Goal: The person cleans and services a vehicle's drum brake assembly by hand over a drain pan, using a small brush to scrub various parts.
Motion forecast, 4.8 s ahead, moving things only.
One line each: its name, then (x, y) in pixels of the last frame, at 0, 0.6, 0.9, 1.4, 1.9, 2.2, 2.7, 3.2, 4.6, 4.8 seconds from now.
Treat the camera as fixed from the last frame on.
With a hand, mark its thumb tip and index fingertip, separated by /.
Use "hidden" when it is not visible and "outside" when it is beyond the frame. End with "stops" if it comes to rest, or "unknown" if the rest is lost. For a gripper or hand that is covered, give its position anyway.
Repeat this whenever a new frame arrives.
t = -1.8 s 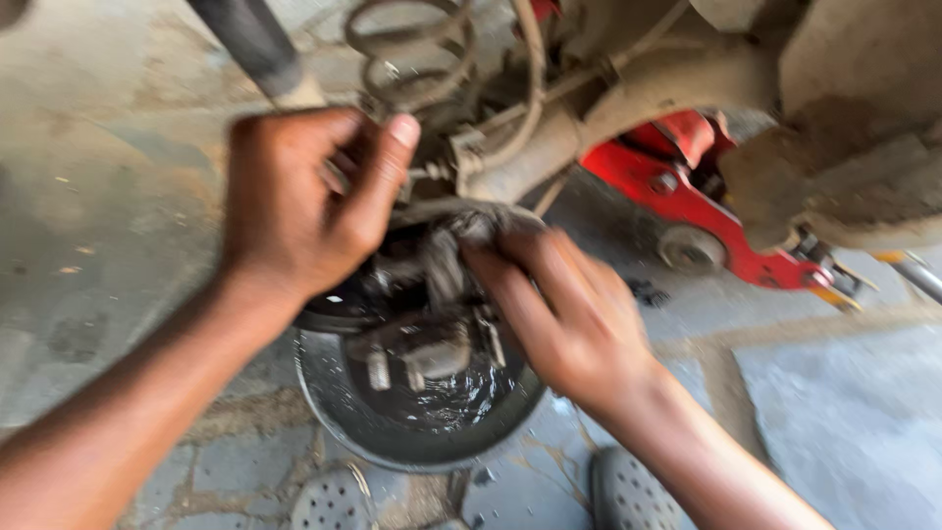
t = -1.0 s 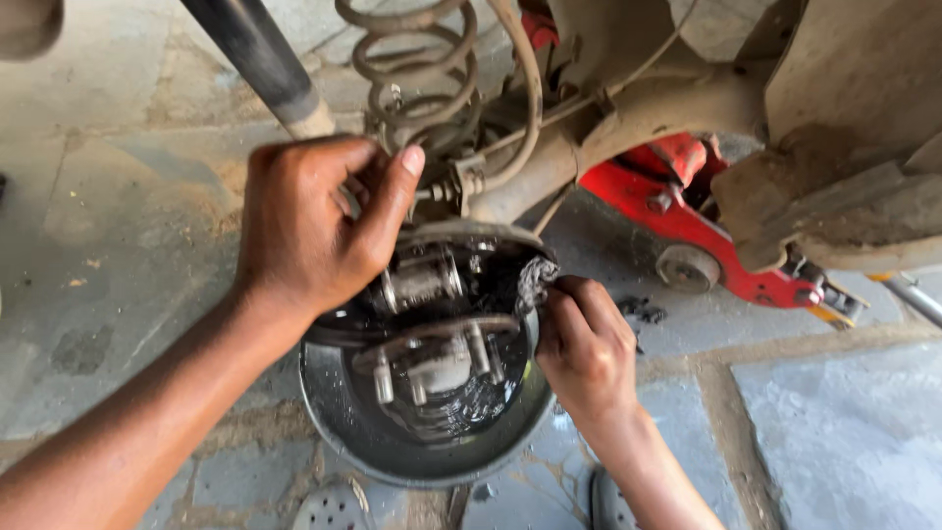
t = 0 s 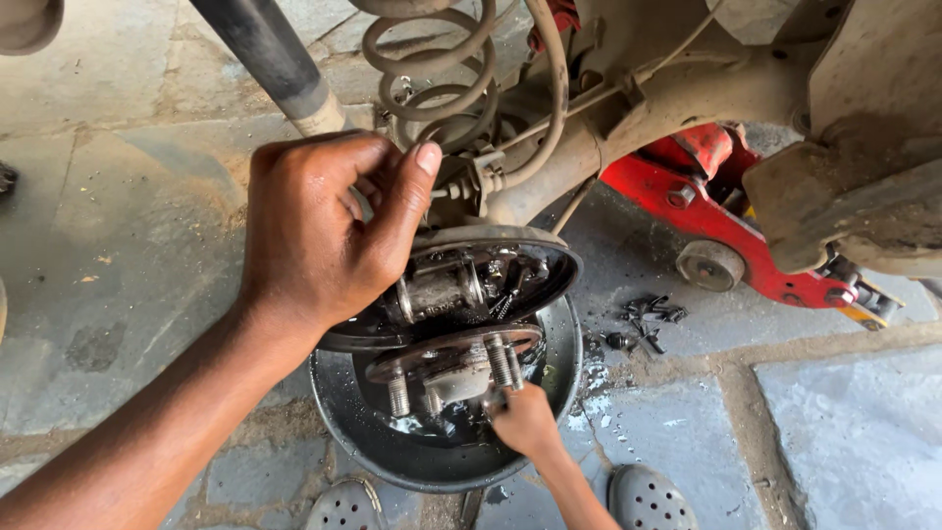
dark gray scrubbing wad: (496, 400) (549, 293) (524, 274) hidden hidden hidden hidden hidden (526, 275) (552, 275)
left hand: (434, 155)/(399, 216) (438, 157)/(398, 219) (437, 150)/(394, 213) (447, 151)/(421, 209) (440, 156)/(412, 214) (436, 157)/(409, 214) (440, 155)/(415, 212) (438, 156)/(416, 214) (438, 151)/(416, 205) (430, 155)/(406, 209)
right hand: (498, 410)/(484, 389) (552, 334)/(570, 298) (554, 315)/(498, 286) (548, 318)/(492, 276) (528, 313)/(486, 282) (548, 308)/(514, 277) (532, 378)/(526, 364) (514, 399)/(511, 357) (533, 293)/(558, 278) (553, 299)/(564, 267)

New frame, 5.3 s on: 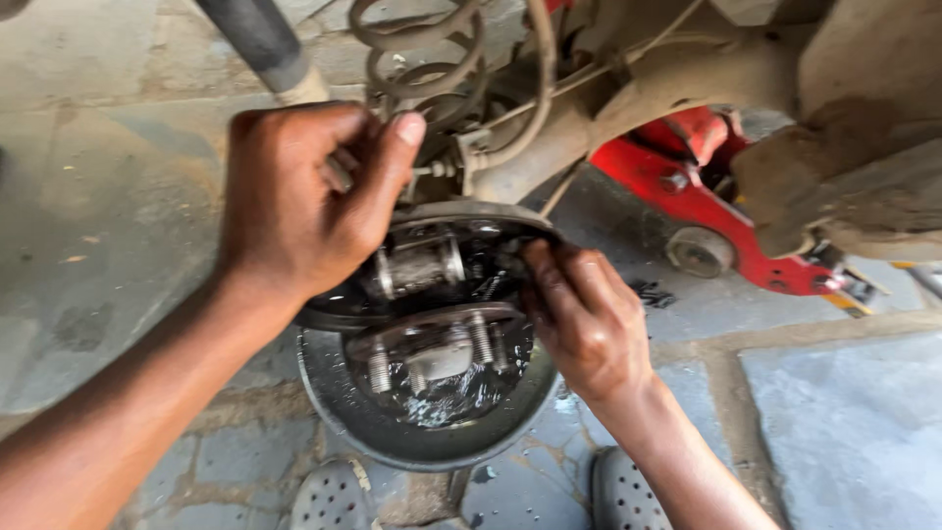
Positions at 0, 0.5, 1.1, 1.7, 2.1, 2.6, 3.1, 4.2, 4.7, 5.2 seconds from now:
dark gray scrubbing wad: (512, 258) (507, 259) (549, 311) (557, 298) (562, 289) (514, 294) (500, 294) hidden (537, 312) (523, 340)
left hand: (420, 135)/(391, 191) (423, 134)/(381, 193) (419, 138)/(386, 193) (421, 129)/(383, 190) (415, 128)/(384, 189) (414, 123)/(374, 186) (430, 138)/(396, 195) (412, 138)/(386, 199) (405, 148)/(380, 203) (420, 121)/(404, 169)
right hand: (531, 291)/(535, 246) (529, 297)/(529, 242) (538, 305)/(550, 288) (540, 275)/(525, 252) (541, 286)/(564, 252) (539, 321)/(514, 281) (522, 331)/(511, 286) (483, 384)/(484, 378) (533, 342)/(548, 307) (462, 388)/(449, 339)

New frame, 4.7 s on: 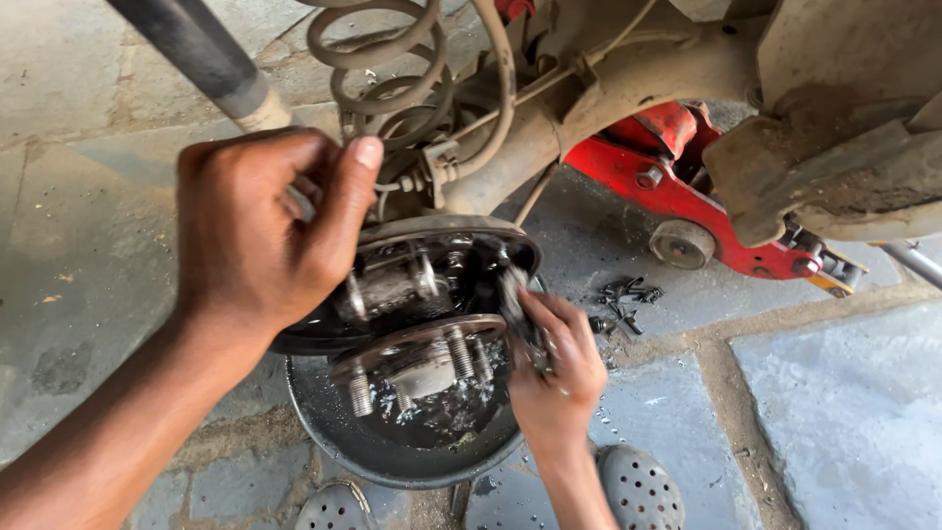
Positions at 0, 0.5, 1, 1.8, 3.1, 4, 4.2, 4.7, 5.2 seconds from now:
dark gray scrubbing wad: (523, 312) (512, 340) (506, 358) (485, 358) (505, 349) (490, 380) (485, 419) (497, 376) (511, 331)
spring-wrapped parking brake cable: (477, 292) (477, 292) (477, 292) (485, 304) (433, 315) (487, 305) (496, 302) (506, 319) (465, 304)
left hand: (369, 155)/(348, 213) (381, 126)/(370, 176) (51, 253)/(122, 269) (504, 373)/(513, 383) (466, 414)/(456, 401) (457, 364)/(479, 358) (467, 342)/(481, 343) (490, 352)/(500, 332) (468, 351)/(470, 345)
right hand: (520, 342)/(532, 307) (453, 393)/(436, 344) (500, 366)/(507, 343) (480, 371)/(470, 348) (498, 337)/(502, 315) (488, 398)/(488, 386) (484, 425)/(480, 416) (451, 392)/(445, 362) (531, 307)/(507, 309)

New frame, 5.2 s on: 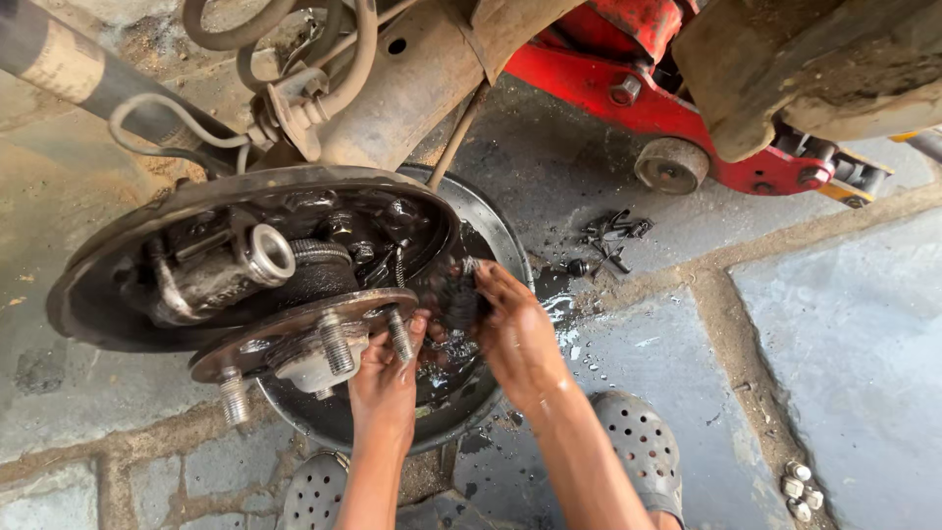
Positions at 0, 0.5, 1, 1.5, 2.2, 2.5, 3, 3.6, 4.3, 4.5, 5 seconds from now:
dark gray scrubbing wad: (461, 299) (438, 307) (415, 315) (417, 396) (430, 383) (445, 370) (430, 374) (430, 356) (430, 325) (442, 369) (402, 389)
spring-wrapped parking brake cable: (399, 274) (384, 263) (393, 268) (391, 269) (403, 270) (410, 267) (416, 259) (419, 271) (426, 246) hidden hidden
left hand: (426, 323)/(432, 316) (435, 378)/(433, 372) (366, 344)/(382, 321) (397, 323)/(419, 324) (422, 328)/(429, 315) (412, 322)/(418, 307) (409, 323)/(426, 317) (436, 322)/(450, 302) (442, 342)/(449, 320) (446, 357)/(457, 348) (409, 367)/(434, 354)
right hand: (481, 268)/(456, 274) (400, 346)/(412, 301) (402, 329)/(418, 284) (448, 371)/(429, 388) (454, 375)/(444, 351) (476, 348)/(439, 341) (457, 315)/(430, 326) (437, 363)/(440, 333) (428, 310)/(415, 282) (454, 358)/(433, 329) (452, 334)/(449, 328)

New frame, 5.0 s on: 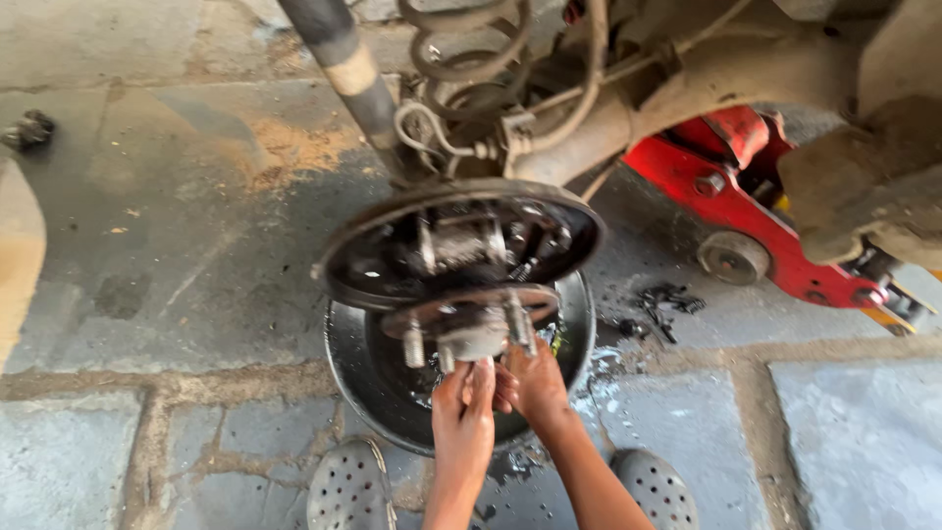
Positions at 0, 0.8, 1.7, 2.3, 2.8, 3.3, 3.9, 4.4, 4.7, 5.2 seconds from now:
dark gray scrubbing wad: (485, 380) (423, 396) (457, 228) (493, 231) (466, 244) (530, 258) (491, 250) (367, 271) (432, 264) (464, 273)
left hand: (487, 365)/(506, 360) (418, 385)/(411, 370) (435, 254)/(417, 202) (456, 251)/(459, 208) (431, 252)/(444, 215) (487, 254)/(513, 231) (439, 254)/(462, 223) (361, 283)/(344, 241) (430, 280)/(406, 232) (429, 277)/(428, 244)
right hand: (505, 350)/(503, 345) (505, 396)/(507, 376) (489, 389)/(490, 385) (495, 389)/(492, 382) (524, 369)/(518, 363) (523, 364)/(514, 361) (556, 369)/(550, 362) (561, 366)/(552, 356) (558, 369)/(551, 358) (553, 368)/(546, 358)

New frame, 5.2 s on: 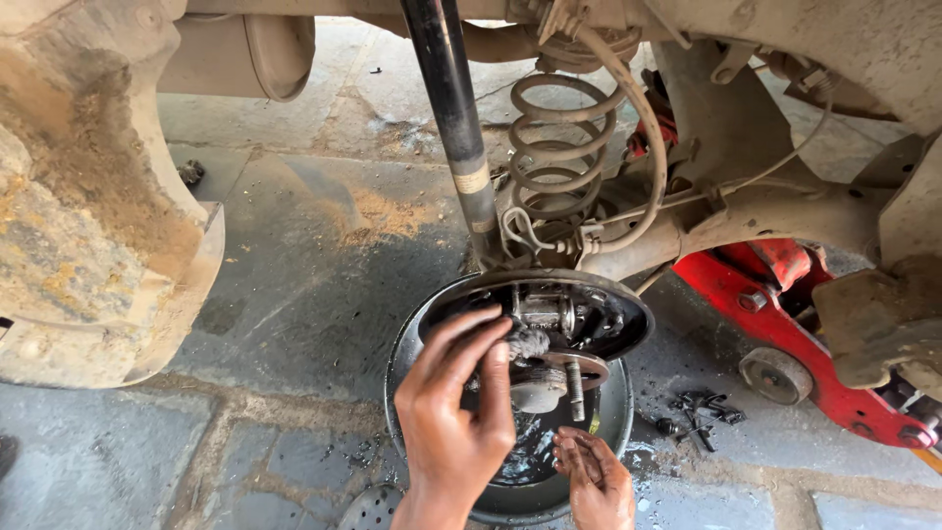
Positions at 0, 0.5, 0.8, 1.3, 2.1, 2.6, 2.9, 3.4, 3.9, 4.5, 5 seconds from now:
dark gray scrubbing wad: (523, 344) (500, 278) (549, 287) hidden hidden hidden hidden hidden hidden (644, 429) (616, 447)
left hand: (496, 342)/(500, 319) (553, 336)/(541, 291) (562, 340)/(567, 295) (514, 337)/(513, 296) (494, 345)/(502, 294) (521, 359)/(532, 311) (493, 351)/(503, 301) (570, 340)/(589, 300) (560, 356)/(569, 311) (578, 389)/(578, 352) (566, 344)/(536, 296)
right hand: (571, 441)/(565, 430) (590, 433)/(585, 418) (594, 426)/(587, 412) (576, 387)/(577, 358) (524, 342)/(530, 285) (547, 352)/(559, 300) (518, 339)/(523, 292) (596, 341)/(625, 301) (594, 353)/(614, 315) (692, 412)/(674, 373) (633, 431)/(627, 406)

